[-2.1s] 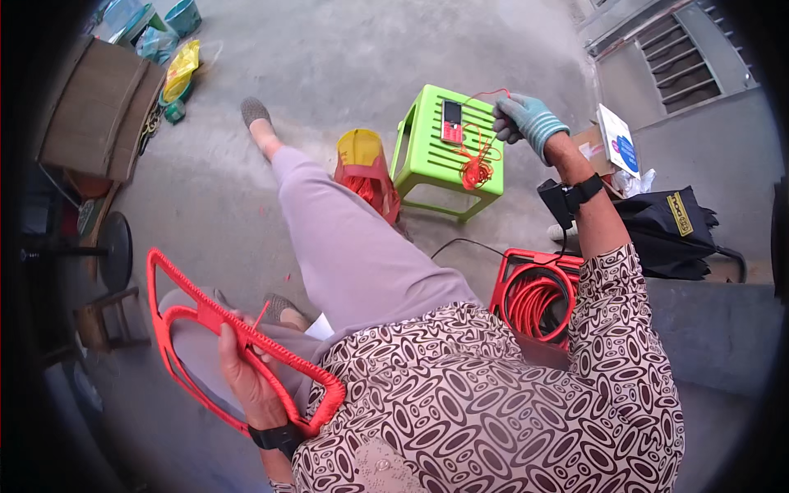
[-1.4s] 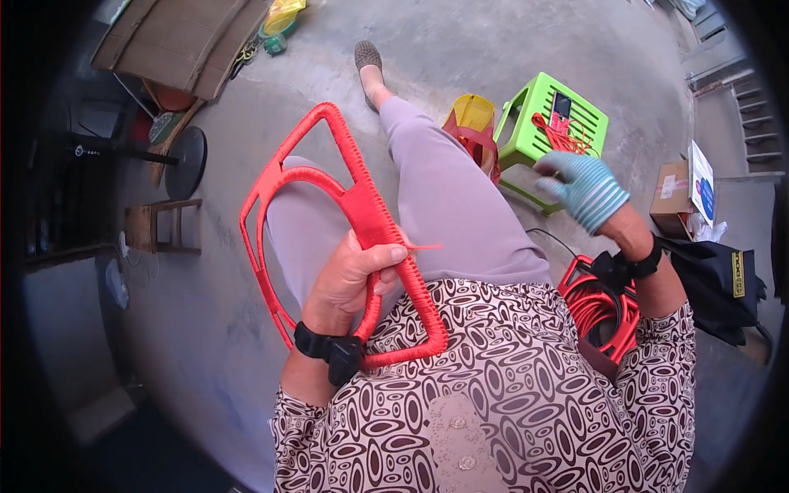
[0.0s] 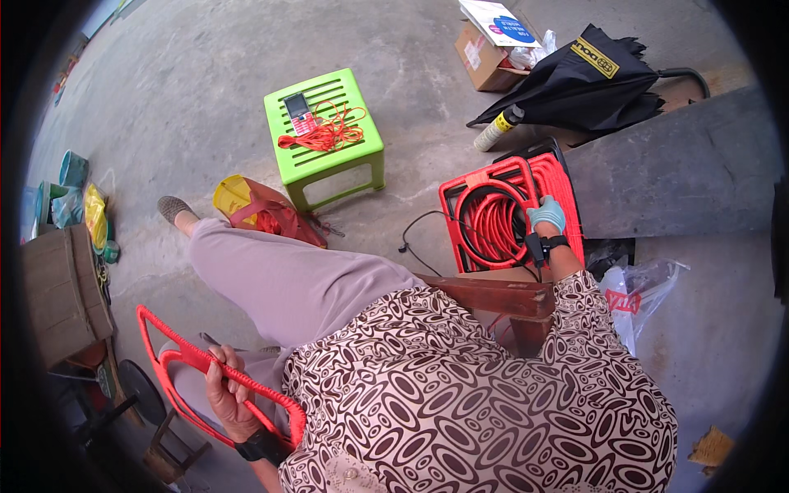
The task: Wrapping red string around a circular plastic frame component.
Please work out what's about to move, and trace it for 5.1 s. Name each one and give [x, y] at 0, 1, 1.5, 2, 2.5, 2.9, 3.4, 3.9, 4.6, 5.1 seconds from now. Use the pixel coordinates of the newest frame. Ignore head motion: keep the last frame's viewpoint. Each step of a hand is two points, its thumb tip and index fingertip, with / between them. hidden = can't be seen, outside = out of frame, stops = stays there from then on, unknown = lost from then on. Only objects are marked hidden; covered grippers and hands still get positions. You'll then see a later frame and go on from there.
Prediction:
red string-wrapped frame: [216, 378] [218, 376] [224, 376] [221, 376] [220, 381] [212, 401] [217, 397] [217, 394] [181, 378] [166, 239]
red string-wrapped frame: [491, 219] [478, 216] [474, 214] [474, 214] [474, 214] [474, 214] [474, 214] [474, 214] [466, 220] [508, 159]
black plastic frame: [496, 224] [497, 216] [514, 145] [470, 56] [406, 87] [384, 125] [369, 137] [385, 133] stops
black plastic frame: hidden [500, 219] [513, 150] [466, 62] [397, 88] [373, 133] [364, 141] [383, 135] stops
left hand: [211, 361]/[218, 361] [212, 358]/[222, 358] [215, 355]/[225, 353] [216, 356]/[226, 355] [217, 365]/[227, 361] [235, 355]/[247, 351] [232, 373]/[241, 368] [205, 371]/[220, 371] [185, 372]/[195, 366] [72, 276]/[127, 144]
right hand: [529, 209]/[544, 201] [519, 214]/[527, 206] [554, 143]/[561, 139] [524, 40]/[538, 35] [439, 72]/[451, 68] [396, 102]/[396, 105] [380, 117]/[389, 113] [515, 154]/[520, 150] [490, 224]/[496, 223] [520, 166]/[518, 166]

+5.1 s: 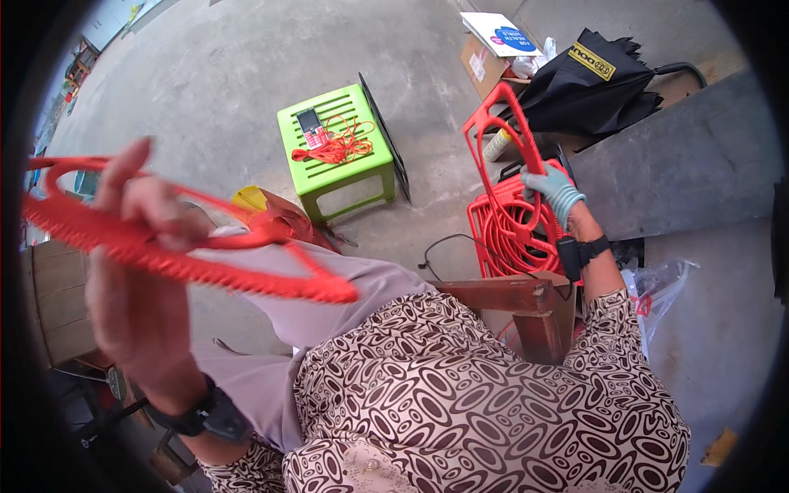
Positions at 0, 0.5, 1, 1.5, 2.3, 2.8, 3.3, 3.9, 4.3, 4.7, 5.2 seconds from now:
red string-wrapped frame: [185, 228] [397, 205] [444, 167] [509, 155] [518, 221] [515, 193] [505, 108] [401, 72] [431, 97] [510, 86] [503, 208]
red string-wrapped frame: [512, 166] [403, 135] [454, 151] [518, 148] [521, 224] [521, 196] [511, 110] [416, 65] [413, 79] [512, 88] [505, 212]
left hand: [98, 249]/[152, 147] [465, 241]/[466, 214] [395, 248]/[398, 237] [322, 249]/[326, 244] [333, 265]/[338, 261] [325, 261]/[329, 256] [374, 270]/[377, 264] [524, 266]/[527, 218] [535, 271]/[517, 270] [445, 269]/[435, 266] [503, 278]/[517, 261]
right hand: [524, 173]/[522, 173] [424, 227]/[417, 167] [495, 135]/[477, 128] [524, 153]/[524, 144] [541, 217]/[542, 213] [549, 192]/[551, 184] [544, 101]/[547, 93] outside outside [567, 62]/[567, 56] [533, 220]/[538, 209]

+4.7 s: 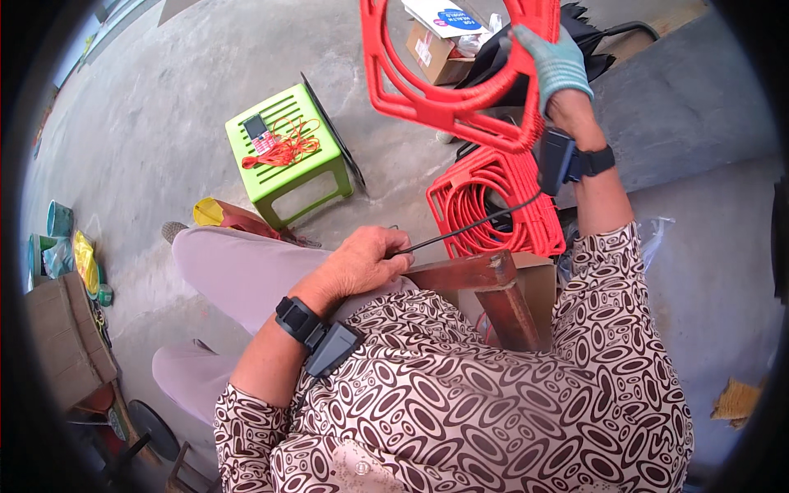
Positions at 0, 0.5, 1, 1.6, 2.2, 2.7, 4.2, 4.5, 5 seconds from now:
red string-wrapped frame: [456, 55] [466, 188] [482, 206] [477, 216] stops
red string-wrapped frame: [461, 60] [470, 191] [486, 206] hidden hidden hidden hidden hidden hidden
black plastic frame: [337, 136] [337, 136] [337, 136] [337, 136] [337, 136] [339, 110] [212, 409] [203, 389] [187, 371]
left hand: [410, 259]/[400, 258] [472, 262]/[485, 242] [466, 305]/[487, 263] [316, 296]/[323, 267] [235, 391]/[233, 376] [249, 399]/[246, 386] [213, 404]/[209, 393] [200, 378]/[204, 378] [178, 348]/[184, 353]
right hand: [518, 27]/[519, 22] [500, 197]/[504, 185] [510, 205]/[518, 189] [433, 144]/[441, 136] [355, 111]/[359, 119] [350, 91]/[353, 96] unknown

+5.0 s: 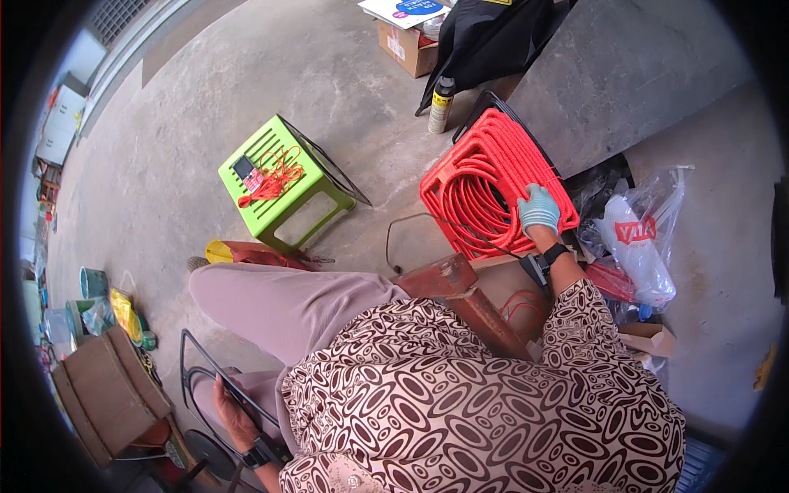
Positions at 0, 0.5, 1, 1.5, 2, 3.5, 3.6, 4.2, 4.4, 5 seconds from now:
right hand: [522, 201]/[531, 190] [519, 202]/[533, 183] [522, 201]/[534, 179] [527, 198]/[533, 178] [524, 192]/[535, 173] [530, 181]/[543, 164] [530, 181]/[543, 163] [518, 196]/[529, 185] stops

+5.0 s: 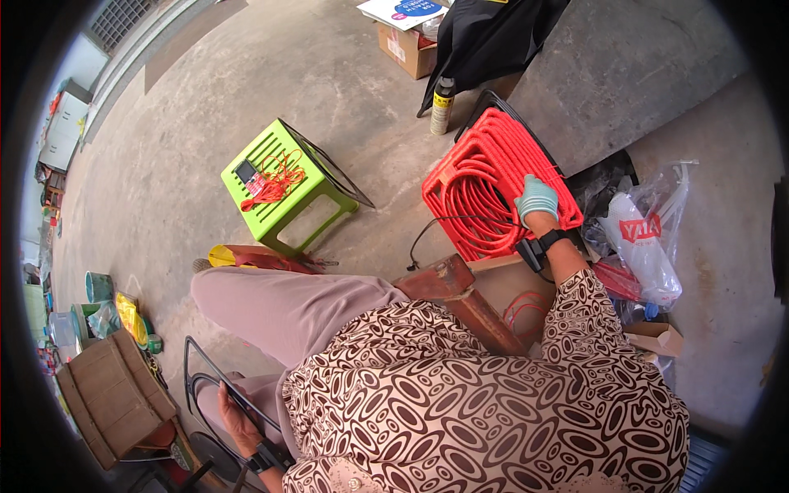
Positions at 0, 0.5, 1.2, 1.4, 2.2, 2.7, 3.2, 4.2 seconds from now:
black plastic frame: [231, 401] [230, 399] [230, 400] [229, 400] [230, 414] [231, 424] [249, 454] [254, 455]
red and yellow bag: [256, 258] [256, 258] [256, 258] [256, 258] [256, 258] [256, 258] [256, 258] [258, 287]
left hand: [219, 382]/[225, 386] [219, 381]/[225, 384] [219, 382]/[226, 386] [219, 382]/[225, 385] [221, 382]/[227, 383] [249, 398]/[245, 389] [246, 416]/[253, 417] [265, 428]/[271, 431]
right hand: [521, 198]/[530, 183] [520, 198]/[533, 178] [524, 194]/[532, 175] [522, 179]/[541, 164] [525, 176]/[542, 160] [336, 132]/[330, 118] [269, 292]/[263, 280] [232, 285]/[238, 282]

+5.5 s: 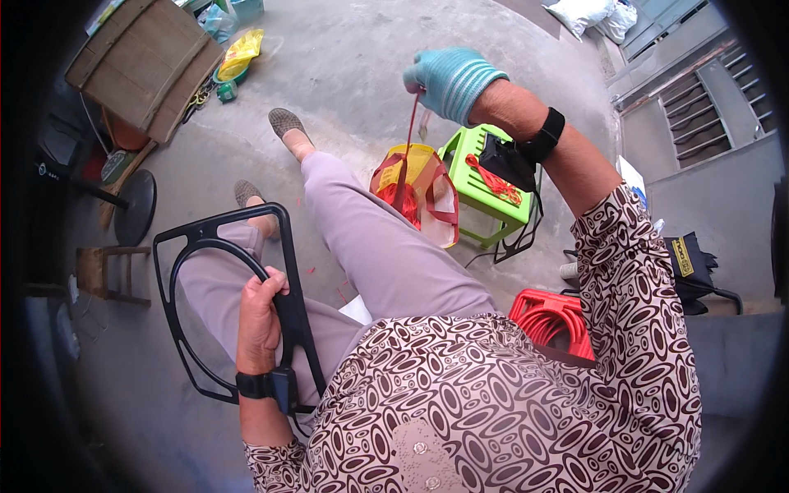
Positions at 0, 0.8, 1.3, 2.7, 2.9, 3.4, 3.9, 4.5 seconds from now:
black plastic frame: [232, 308] [230, 310] [201, 322] [137, 274] [147, 283] [210, 320] [213, 299] [245, 268]
red and yellow bag: [415, 195] [423, 189] [421, 192] [412, 173] stops
thick bundle of red string: [401, 201] [401, 201] [401, 201] hidden hidden [442, 180] [453, 160] [370, 176]
left hand: [281, 276]/[279, 283] [273, 285]/[271, 292] [210, 308]/[219, 329] [146, 322]/[162, 336] [147, 324]/[171, 335] [233, 320]/[231, 331] [221, 260]/[204, 249] [361, 204]/[359, 185]
right hand: [429, 90]/[421, 85] [461, 256]/[455, 255] [438, 218]/[431, 217] [393, 226]/[391, 229] [405, 224]/[403, 222] [466, 164]/[453, 166] [465, 152]/[449, 152] [448, 123]/[430, 126]

